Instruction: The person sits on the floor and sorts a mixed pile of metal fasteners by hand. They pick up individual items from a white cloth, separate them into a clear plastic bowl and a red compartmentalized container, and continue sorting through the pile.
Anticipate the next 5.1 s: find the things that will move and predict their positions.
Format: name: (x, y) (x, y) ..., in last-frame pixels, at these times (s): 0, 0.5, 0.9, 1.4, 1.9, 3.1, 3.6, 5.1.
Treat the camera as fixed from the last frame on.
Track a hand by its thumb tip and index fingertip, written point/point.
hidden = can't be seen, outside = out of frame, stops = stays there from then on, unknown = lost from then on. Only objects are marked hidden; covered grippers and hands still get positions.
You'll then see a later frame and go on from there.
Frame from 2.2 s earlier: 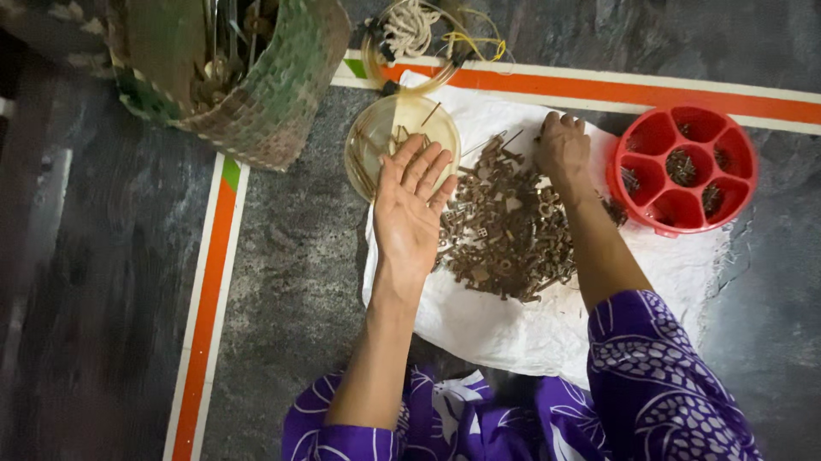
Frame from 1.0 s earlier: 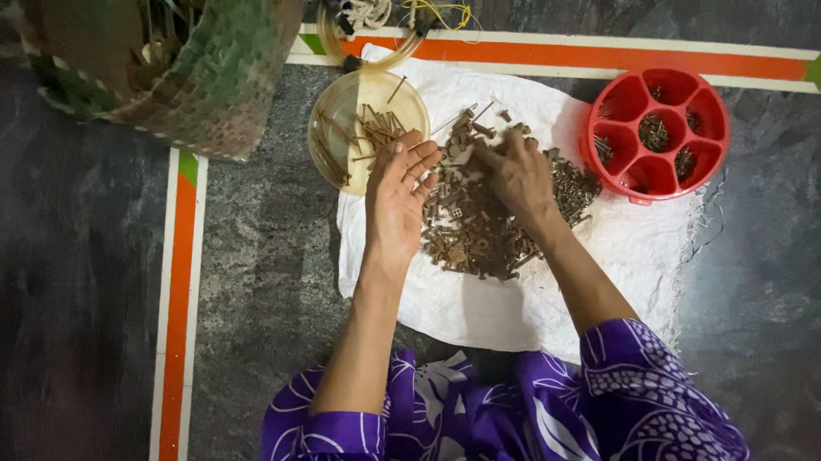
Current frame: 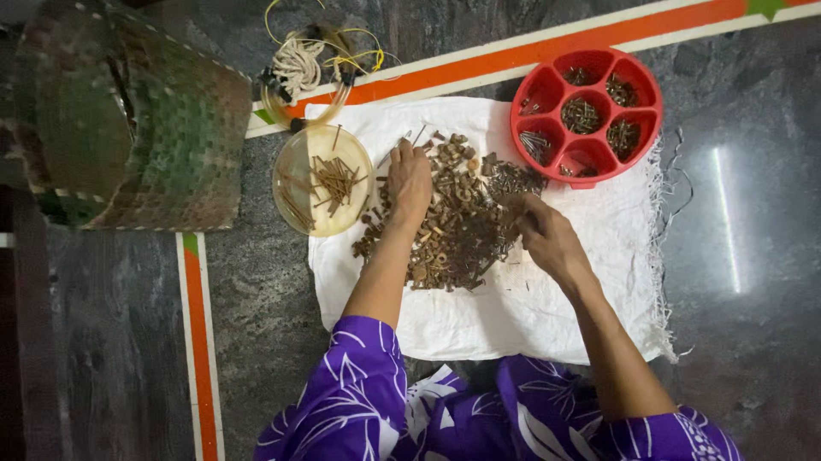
small bunch of long rusty nails: hidden hidden hidden (315, 244) (281, 223) (333, 218) (340, 217) (329, 216)
left hand: (418, 165)/(416, 153) (420, 165)/(423, 153) (374, 177)/(386, 154) (306, 227)/(309, 210) (270, 213)/(275, 193) (324, 204)/(331, 187) (326, 202)/(336, 185) (314, 202)/(327, 186)
right hand: (518, 221)/(504, 201) (517, 222)/(508, 206) (502, 222)/(486, 212) (442, 188)/(409, 188) (425, 202)/(408, 201) (433, 208)/(437, 205) (380, 267)/(368, 264) (440, 242)/(428, 227)

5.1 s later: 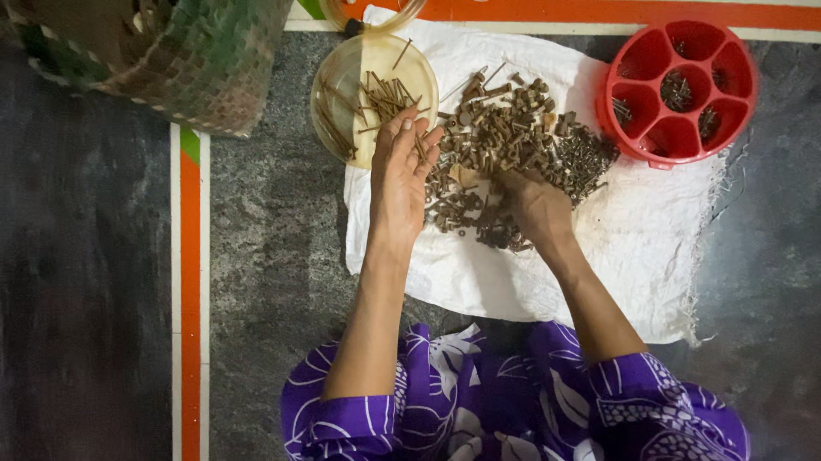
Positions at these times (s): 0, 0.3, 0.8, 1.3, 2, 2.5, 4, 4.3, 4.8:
small bunch of long rusty nails: (418, 146) (408, 140) (396, 136) (398, 137) (392, 136) (390, 103) hidden hidden hidden
left hand: (404, 125)/(412, 110) (390, 121)/(400, 105) (375, 121)/(384, 105) (376, 122)/(387, 106) (370, 121)/(378, 107) (349, 123)/(346, 87) (358, 116)/(379, 86) (364, 113)/(386, 85) (369, 115)/(391, 88)
right hand: (505, 198)/(492, 180) (488, 196)/(478, 185) (463, 192)/(448, 172) (418, 205)/(425, 195) (499, 160)/(486, 155) (455, 103)/(447, 77) (468, 183)/(458, 156) (501, 197)/(497, 178) (473, 167)/(506, 132)

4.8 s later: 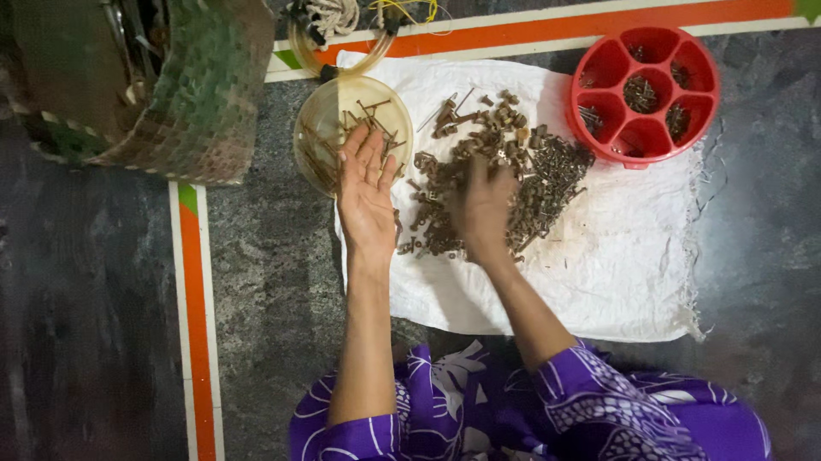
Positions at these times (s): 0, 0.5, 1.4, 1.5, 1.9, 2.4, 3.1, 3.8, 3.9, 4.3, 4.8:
left hand: (341, 155)/(363, 126) (344, 157)/(365, 130) (450, 199)/(465, 181) (470, 221)/(488, 207) (440, 211)/(445, 181) (439, 224)/(446, 198) (439, 202)/(441, 177) (436, 177)/(436, 157) (438, 176)/(436, 150) (432, 176)/(426, 145) (428, 168)/(423, 143)
right hand: (455, 189)/(481, 154) (425, 230)/(419, 195) (514, 143)/(500, 135) (522, 149)/(505, 142) (500, 246)/(487, 224) (501, 185)/(479, 180) (504, 185)/(500, 174) (511, 166)/(508, 144) (504, 170)/(501, 145) (493, 174)/(488, 158) (499, 177)/(487, 168)

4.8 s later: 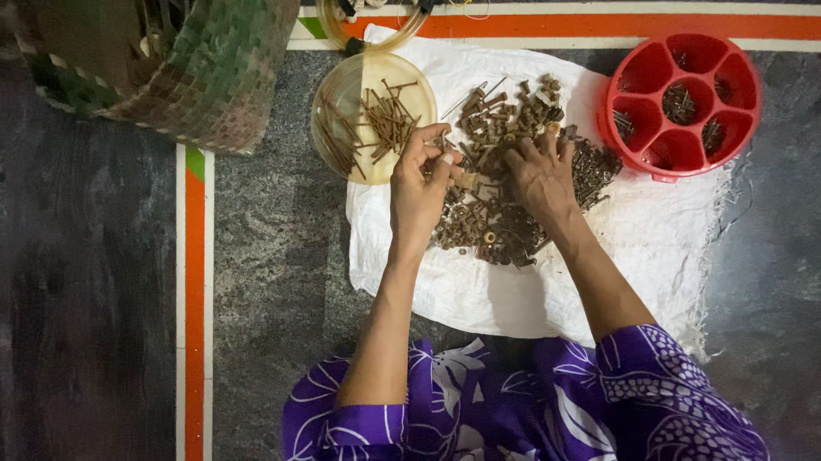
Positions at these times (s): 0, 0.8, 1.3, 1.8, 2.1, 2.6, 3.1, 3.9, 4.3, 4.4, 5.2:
handful of rusty nails: hidden hidden hidden hidden hidden (436, 172) (415, 155) (416, 153) (424, 169) stops
left hand: (448, 156)/(446, 128) (446, 155)/(445, 127) (445, 160)/(447, 132) (435, 172)/(433, 136) (411, 160)/(388, 109) (421, 151)/(440, 146) (422, 159)/(420, 138) (421, 151)/(421, 131) (419, 154)/(423, 143) (416, 152)/(422, 146) (409, 152)/(418, 145)
right hand: (516, 171)/(504, 160) (518, 177)/(507, 163) (510, 177)/(491, 158) (504, 179)/(494, 169) (508, 183)/(495, 172) (485, 176)/(463, 153) (532, 149)/(523, 139) (505, 177)/(499, 166) (497, 176)/(498, 164) (500, 170)/(501, 162) (494, 223)/(467, 190)

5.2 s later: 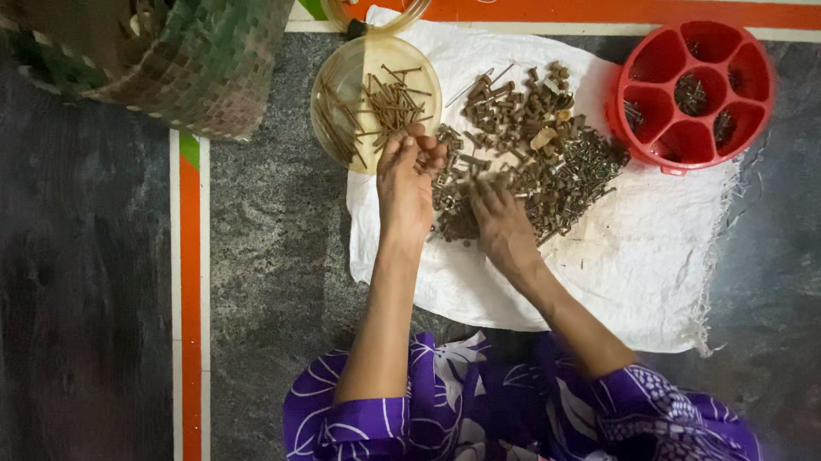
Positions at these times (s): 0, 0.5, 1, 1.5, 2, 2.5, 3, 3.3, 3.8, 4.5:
handful of rusty nails: (425, 156) (429, 152) (446, 163) (442, 167) (440, 161) (432, 155) (423, 159) (408, 155) (391, 156) (397, 142)
left hand: (411, 139)/(420, 132) (428, 154)/(427, 123) (433, 139)/(448, 136) (428, 139)/(440, 143) (429, 137)/(446, 136) (418, 133)/(436, 134) (408, 133)/(421, 129) (392, 132)/(402, 128) (367, 130)/(376, 125) (369, 129)/(391, 112)
right hand: (495, 212)/(468, 179) (521, 166)/(524, 161) (497, 147)/(498, 141) (515, 156)/(510, 139) (506, 144)/(506, 143) (473, 157)/(484, 110) (506, 107)/(506, 96) (493, 96)/(493, 82) (459, 98)/(461, 98) (511, 155)/(497, 143)

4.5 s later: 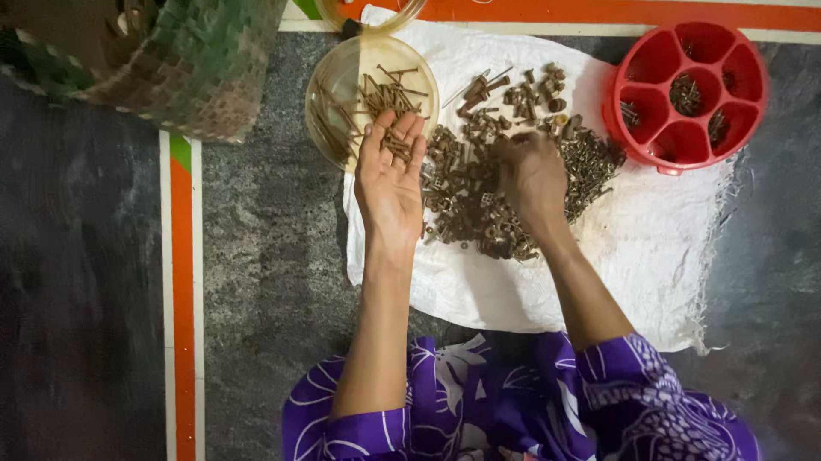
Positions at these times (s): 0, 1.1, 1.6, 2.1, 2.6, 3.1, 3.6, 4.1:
handful of rusty nails: (398, 145) (409, 148) (437, 154) (417, 158) (417, 160) (422, 156) (417, 156) (413, 154)
left hand: (370, 131)/(392, 114) (379, 133)/(409, 114) (410, 139)/(435, 128) (395, 138)/(418, 134) (392, 141)/(416, 134) (401, 138)/(425, 127) (393, 140)/(418, 125) (386, 137)/(415, 121)
right hand: (511, 159)/(497, 147) (492, 162)/(491, 161) (482, 144)/(480, 143) (481, 195)/(463, 180) (454, 185)/(462, 177) (503, 143)/(506, 140) (523, 129)/(518, 122) (481, 161)/(480, 150)

